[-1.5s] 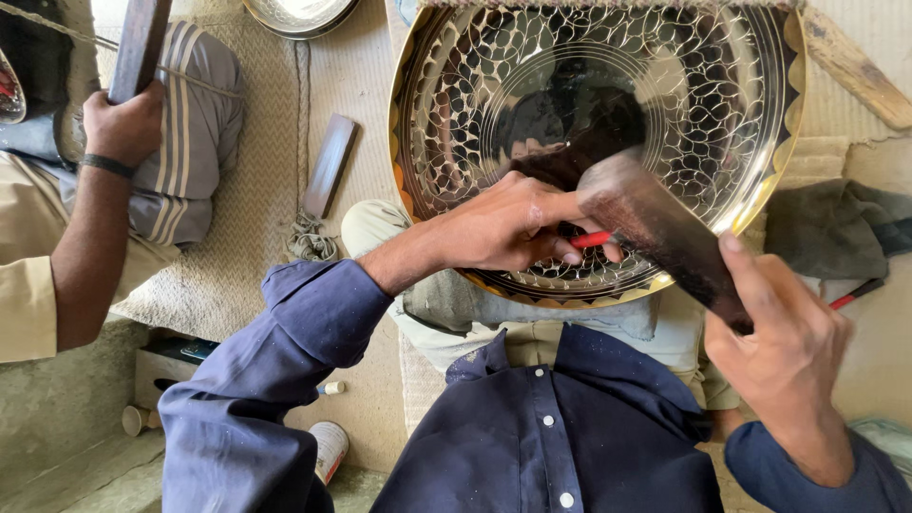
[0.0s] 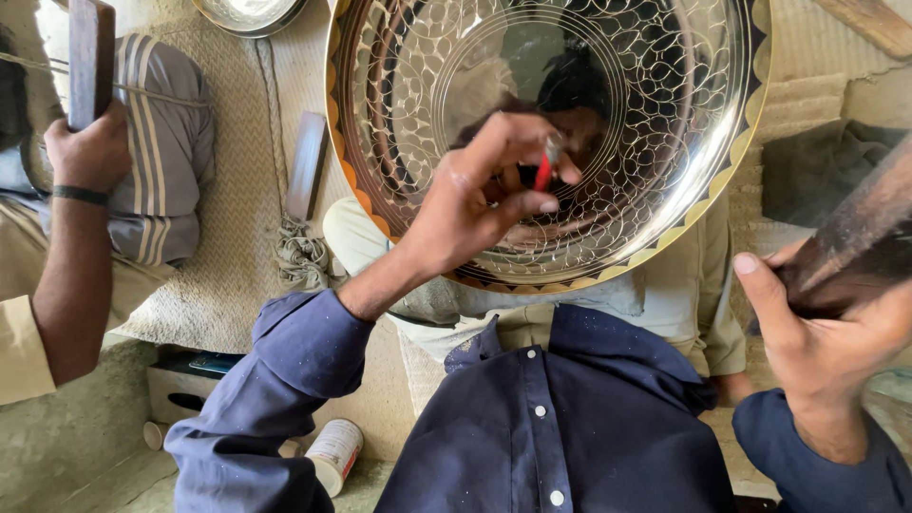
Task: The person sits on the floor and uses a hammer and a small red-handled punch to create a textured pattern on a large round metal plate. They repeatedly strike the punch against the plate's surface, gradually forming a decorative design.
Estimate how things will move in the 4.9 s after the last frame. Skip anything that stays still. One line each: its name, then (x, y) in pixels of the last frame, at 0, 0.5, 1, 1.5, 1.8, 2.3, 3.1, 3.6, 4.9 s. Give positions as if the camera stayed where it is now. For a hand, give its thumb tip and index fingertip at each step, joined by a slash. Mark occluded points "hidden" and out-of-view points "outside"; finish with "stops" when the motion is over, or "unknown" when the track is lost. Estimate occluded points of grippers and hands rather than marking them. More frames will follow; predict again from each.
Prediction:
red-handled metal punch: (546, 167) (560, 180) (557, 184) (554, 187) (560, 187) (550, 190) (555, 187) (551, 188) (549, 191)
dark wooden mallet bar: (852, 235) (844, 269) (697, 163) (686, 168) (720, 130) (659, 168) (737, 135) (679, 164) (672, 169)
left hand: (549, 194)/(555, 135) (544, 204)/(565, 149) (545, 209)/(566, 152) (540, 202)/(565, 158) (540, 206)/(565, 164) (540, 209)/(567, 165) (544, 210)/(563, 158) (541, 211)/(559, 166) (528, 208)/(543, 177)
right hand: (755, 263)/(797, 263) (779, 261)/(806, 261) (751, 239)/(769, 134) (762, 224)/(767, 139) (741, 216)/(780, 110) (743, 228)/(734, 136) (762, 224)/(786, 159) (766, 221)/(751, 141) (738, 230)/(741, 134)

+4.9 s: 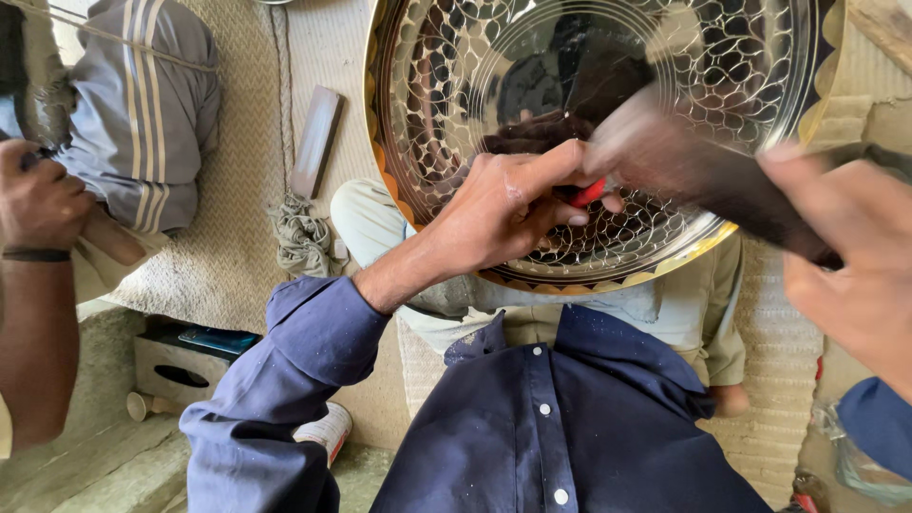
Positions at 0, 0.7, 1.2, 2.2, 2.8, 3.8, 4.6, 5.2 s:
red-handled metal punch: (591, 191) (593, 190) (596, 190) (587, 197) (590, 201) (623, 213) stops
dark wooden mallet bar: (712, 178) (731, 163) (863, 156) (708, 185) (727, 213) (877, 289) (714, 177) (762, 168)
large round patterned metal plate: (603, 86) (598, 85) (598, 89) (602, 83) (603, 91) (597, 97) stops
left hand: (566, 207)/(589, 177) (571, 211)/(612, 163) (576, 214)/(611, 165) (571, 216)/(599, 178) (569, 220)/(609, 175) (607, 244)/(637, 190) (603, 243)/(640, 186) (599, 243)/(638, 191)
right hand: (772, 244)/(792, 148) (783, 246)/(798, 203) (780, 238)/(811, 212) (794, 240)/(770, 161) (785, 250)/(832, 188) (794, 278)/(814, 258) (781, 259)/(795, 177) (783, 267)/(854, 179)

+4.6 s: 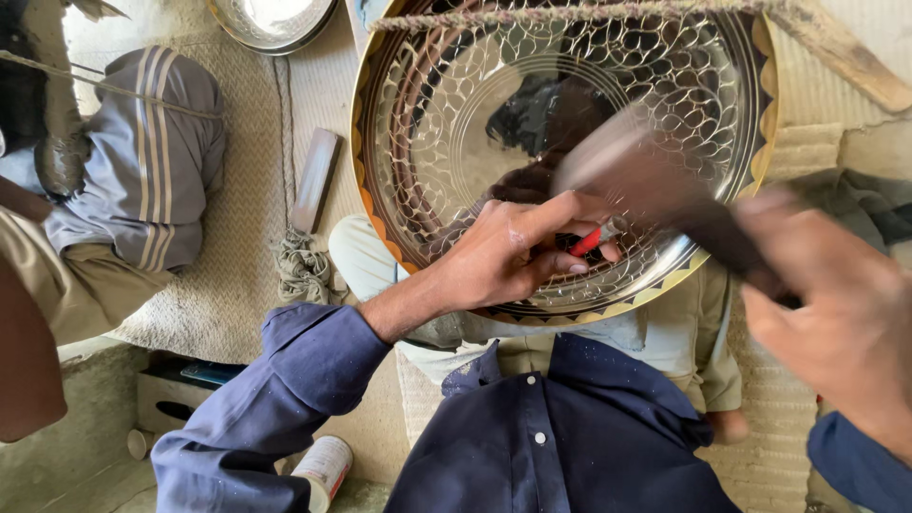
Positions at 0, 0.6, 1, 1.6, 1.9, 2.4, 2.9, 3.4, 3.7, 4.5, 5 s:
dark wooden mallet bar: (681, 202) (725, 193) (680, 240) (708, 246) (875, 245) (684, 228) (700, 216) (696, 222) (764, 198) (695, 227) (697, 226)
right hand: (751, 278)/(752, 202) (755, 286)/(806, 203) (765, 282)/(791, 207) (767, 295)/(788, 240) (785, 276)/(806, 278) (764, 279)/(737, 209) (763, 284)/(772, 224) (754, 274)/(779, 193) (765, 262)/(820, 167) (769, 286)/(761, 242) (774, 280)/(779, 241)

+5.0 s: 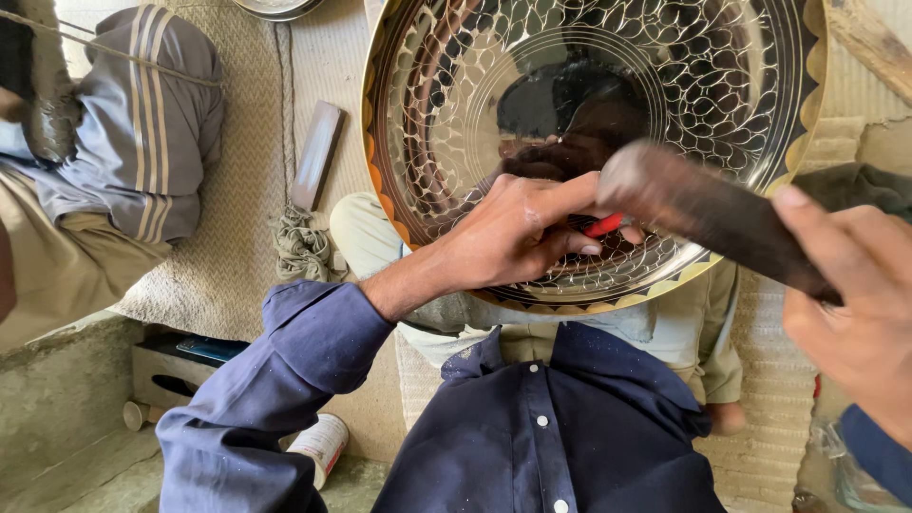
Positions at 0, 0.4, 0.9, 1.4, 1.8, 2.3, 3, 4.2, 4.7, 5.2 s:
red-handled metal punch: (606, 225) (614, 220) (613, 225) (603, 217) (618, 222) (626, 236) (630, 237) (632, 236) stops
dark wooden mallet bar: (715, 217) (866, 255) (864, 161) (752, 236) (823, 292) (875, 343) (875, 187) (756, 228) (863, 190) (887, 205)
left hand: (589, 241)/(639, 194) (591, 246)/(635, 193) (594, 249)/(637, 201) (585, 234)/(627, 195) (608, 256)/(634, 193) (609, 267)/(638, 211) (614, 265)/(647, 212) (618, 265)/(649, 206) (619, 267)/(653, 210) (619, 262)/(658, 210)
right hand: (792, 275)/(802, 235) (786, 261)/(821, 255) (785, 269)/(801, 246) (793, 276)/(837, 223) (704, 289)/(775, 261) (845, 329)/(861, 330) (787, 282)/(817, 240) (799, 295)/(829, 225) (795, 277)/(814, 257) (794, 286)/(825, 238)

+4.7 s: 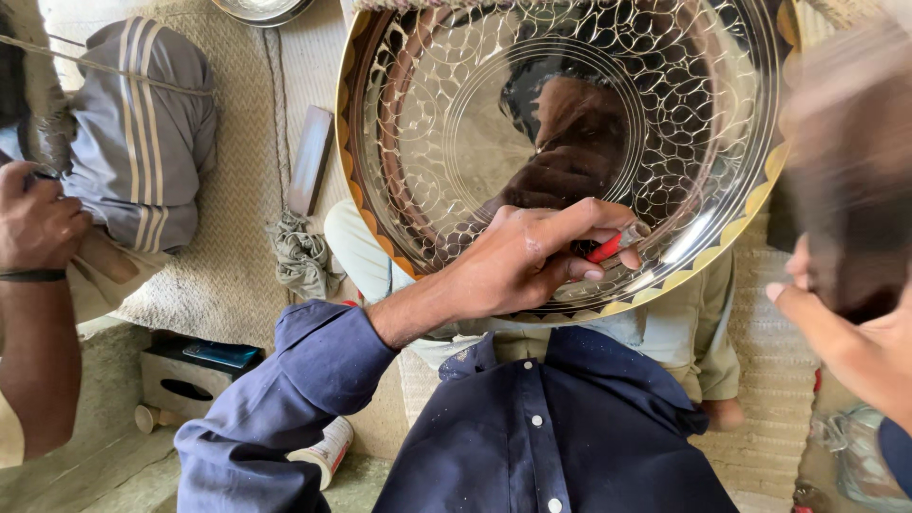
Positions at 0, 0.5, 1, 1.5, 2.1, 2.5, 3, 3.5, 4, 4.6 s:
red-handled metal punch: (611, 245) (615, 246) (614, 245) (617, 241) (607, 242) (603, 234) (598, 228) (596, 233) (601, 229) (602, 228)
dark wooden mallet bar: (852, 185) (877, 199) (848, 307) (855, 185) (720, 216) (810, 240) (835, 313) (684, 192) (692, 178) (847, 181)
left hand: (599, 273)/(628, 217) (599, 269)/(633, 218) (600, 273)/(632, 216) (599, 268)/(631, 212) (597, 263)/(622, 212) (597, 263)/(612, 209) (584, 253)/(603, 199) (591, 255)/(609, 205) (589, 256)/(612, 199) (591, 256)/(615, 198)
right hand: (786, 275)/(804, 255) (785, 284)/(815, 235) (813, 283)/(819, 280) (775, 273)/(786, 249) (771, 274)/(797, 222) (682, 274)/(778, 223) (789, 289)/(824, 265) (754, 255)/(756, 196) (765, 255)/(769, 208) (762, 250)/(786, 255)

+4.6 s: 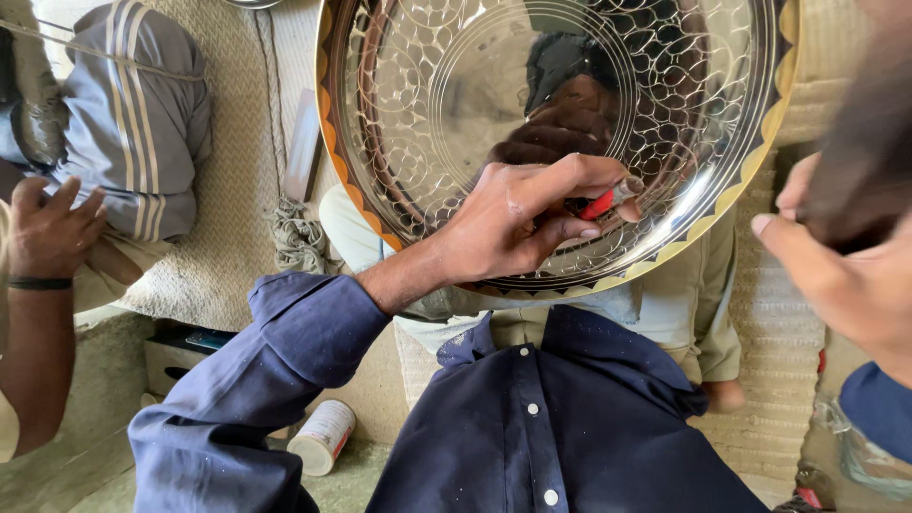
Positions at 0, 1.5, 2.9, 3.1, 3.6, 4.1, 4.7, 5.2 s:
red-handled metal punch: (603, 202) (586, 222) (597, 205) (593, 210) (603, 203) (605, 199) stops
dark wooden mallet bar: (865, 150) (684, 197) (683, 158) (667, 173) (711, 158) (775, 131) (880, 118) (735, 125)
large round patterned metal plate: (557, 86) (556, 100) (550, 103) (553, 99) (551, 104) (552, 101) (561, 94) (561, 97)
left hand: (592, 233)/(617, 169) (589, 234)/(608, 201) (590, 228)/(610, 186) (590, 231)/(611, 186) (591, 229)/(622, 173) (590, 226)/(617, 171) (590, 226)/(620, 173) (597, 228)/(626, 171)
right hand: (773, 227)/(798, 231) (803, 228)/(818, 178) (773, 218)/(775, 167) (781, 209)/(792, 150) (788, 228)/(832, 123) (795, 230)/(818, 166) (795, 223)/(848, 129) (784, 222)/(796, 142)

